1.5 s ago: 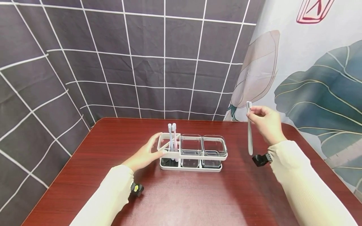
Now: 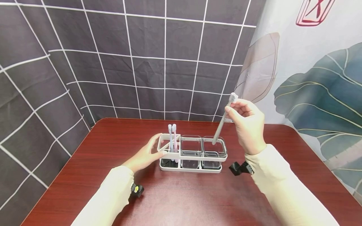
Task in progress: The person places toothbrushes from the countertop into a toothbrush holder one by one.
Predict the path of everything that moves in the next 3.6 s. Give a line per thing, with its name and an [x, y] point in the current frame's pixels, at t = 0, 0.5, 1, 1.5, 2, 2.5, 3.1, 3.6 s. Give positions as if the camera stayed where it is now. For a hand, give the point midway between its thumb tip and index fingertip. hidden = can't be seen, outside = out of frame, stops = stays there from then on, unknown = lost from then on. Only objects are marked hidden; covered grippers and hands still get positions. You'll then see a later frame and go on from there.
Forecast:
grey toothbrush: [223, 119] [210, 121] [192, 125] [181, 131] [175, 140] [172, 147] stops
right hand: [232, 105] [218, 109] [201, 115] [187, 121] [177, 131] [173, 139] [169, 142] [168, 142]

